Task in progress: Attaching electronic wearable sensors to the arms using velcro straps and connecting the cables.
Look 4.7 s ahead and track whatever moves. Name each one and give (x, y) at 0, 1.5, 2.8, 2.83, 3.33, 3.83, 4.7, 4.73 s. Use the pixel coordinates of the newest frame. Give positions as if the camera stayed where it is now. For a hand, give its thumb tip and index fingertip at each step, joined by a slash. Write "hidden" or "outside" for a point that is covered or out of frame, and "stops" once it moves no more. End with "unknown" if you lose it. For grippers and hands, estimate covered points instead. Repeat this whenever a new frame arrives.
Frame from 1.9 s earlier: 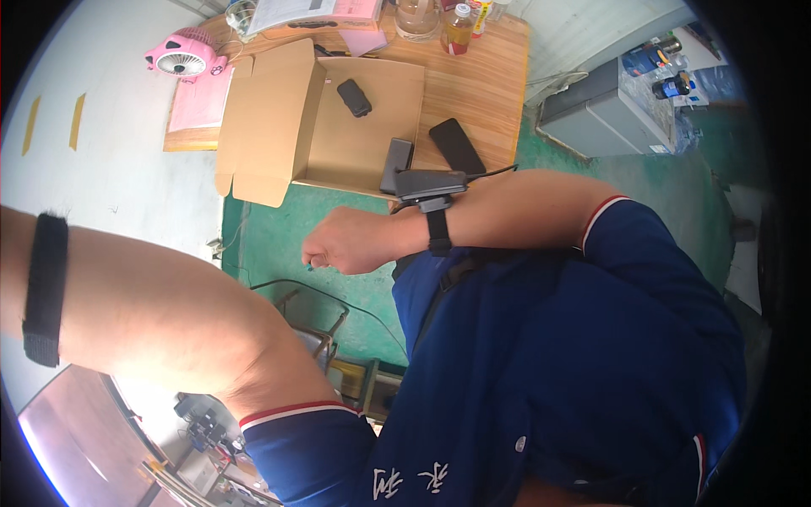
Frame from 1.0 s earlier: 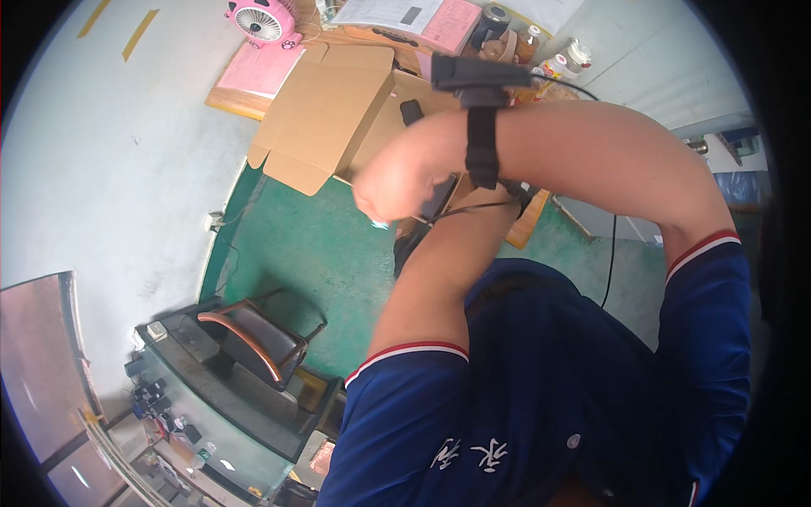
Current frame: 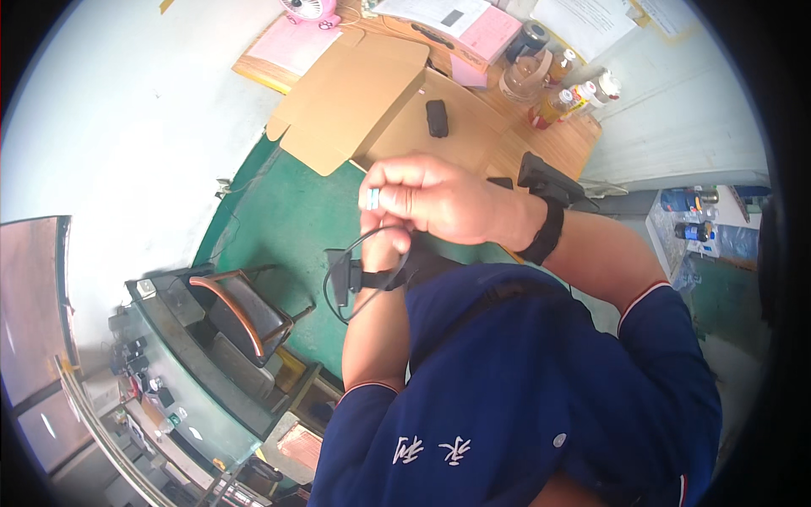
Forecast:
small teal binder clip: (374, 198) (355, 257) (377, 222) (375, 223) (386, 245) (365, 289) (334, 351) (335, 351)
black sensor cable: (348, 246) (375, 302) (331, 264) (331, 264) (346, 265) (300, 360) stops
left hand: (401, 195)/(401, 192) (388, 187)/(380, 184) (390, 252)/(362, 236) (391, 252)/(362, 235) (382, 256)/(376, 234) (388, 77)/(382, 65) (425, 116)/(421, 110) (424, 117)/(420, 111)
right hand: (375, 191)/(367, 208) (379, 254)/(381, 255) (416, 215)/(410, 212) (415, 215)/(406, 213) (403, 243)/(403, 236) (349, 307)/(334, 310) (335, 336)/(347, 334) (336, 336)/(348, 333)

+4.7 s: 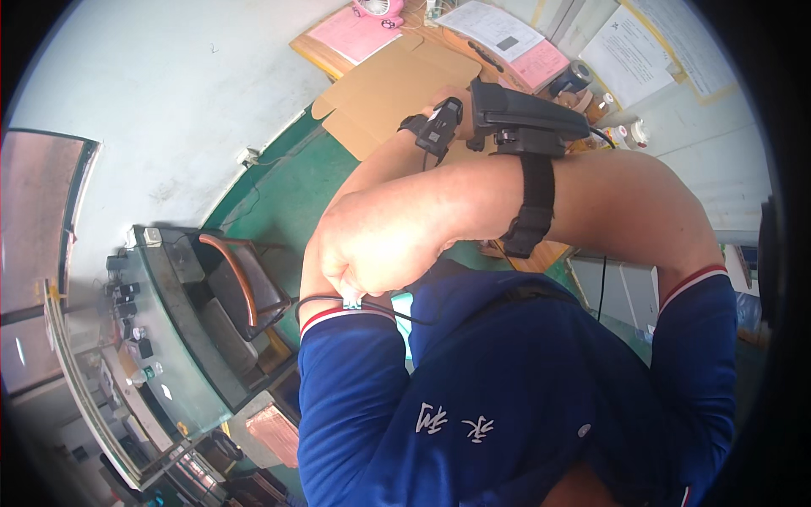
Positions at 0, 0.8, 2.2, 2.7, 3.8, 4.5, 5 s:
small teal binder clip: (352, 303) (370, 310) (362, 317) (362, 297) (379, 296) (368, 299) (312, 278)
black sensor cable: (317, 298) (331, 300) (329, 309) (331, 291) (338, 283) (394, 303) (353, 192)
left hand: (469, 122)/(466, 116) (461, 124)/(462, 124) (454, 130)/(456, 128) (454, 131)/(456, 128) (453, 132)/(456, 126) (463, 129)/(463, 124) (282, 46)/(284, 51)
right hand: (357, 287)/(368, 289) (375, 298)/(383, 303) (369, 308)/(391, 310) (370, 284)/(387, 284) (379, 290)/(382, 292) (381, 282)/(395, 284) (467, 138)/(462, 155)

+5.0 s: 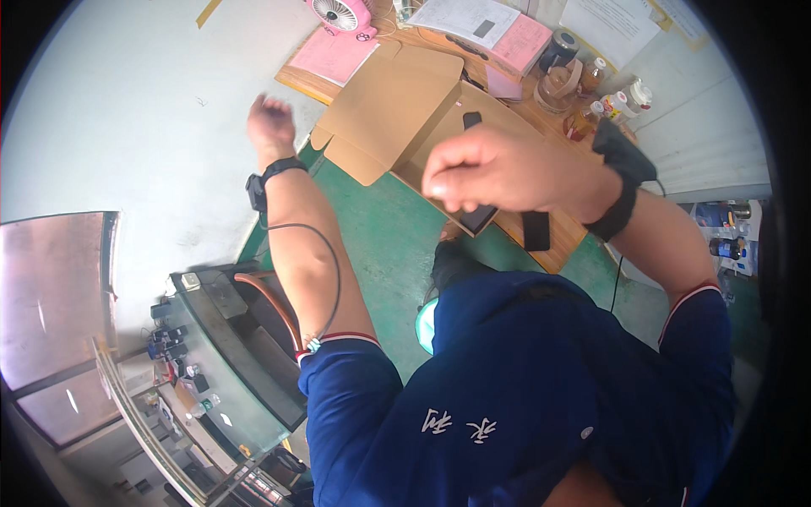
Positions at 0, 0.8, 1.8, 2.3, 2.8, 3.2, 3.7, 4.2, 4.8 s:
small teal binder clip: (313, 345) (313, 345) (313, 345) (340, 348) (371, 351) (356, 369) (343, 393) (345, 380) (348, 382)
black sensor cable: (336, 264) (336, 264) (336, 264) (337, 307) (339, 352) (329, 372) (400, 347) (407, 342) (415, 339)
left hand: (263, 96)/(265, 101) (253, 123)/(250, 124) (356, 108)/(362, 114) (404, 132)/(400, 131) (420, 142)/(416, 140) (433, 142)/(430, 141) (450, 142)/(447, 142) (454, 150)/(450, 149) (460, 148)/(456, 149)
right hand: (433, 187)/(435, 200) (373, 409)/(345, 408) (411, 326)/(431, 306) (362, 349)/(368, 341) (378, 329)/(376, 329) (363, 342)/(365, 343) (347, 368)/(347, 375) (346, 361)/(347, 365) (351, 364)/(355, 362)

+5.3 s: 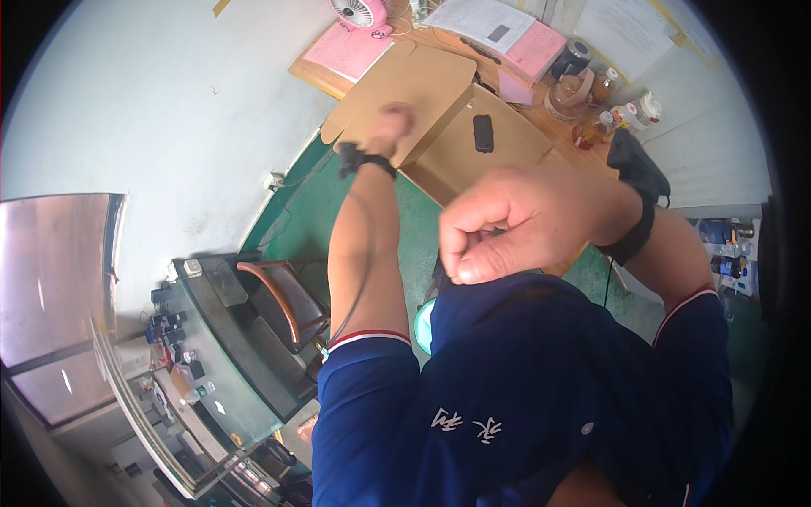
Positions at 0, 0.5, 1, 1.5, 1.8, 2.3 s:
left hand: (406, 111)/(412, 119) (403, 140)/(405, 143) (169, 185)/(176, 183) (437, 148)/(438, 150) (418, 118)/(425, 122) (77, 108)/(87, 99)
right hand: (467, 278)/(474, 275) (365, 310)/(323, 307) (579, 227)/(563, 204) (574, 232)/(571, 231) (547, 220)/(543, 219) (616, 275)/(613, 274)

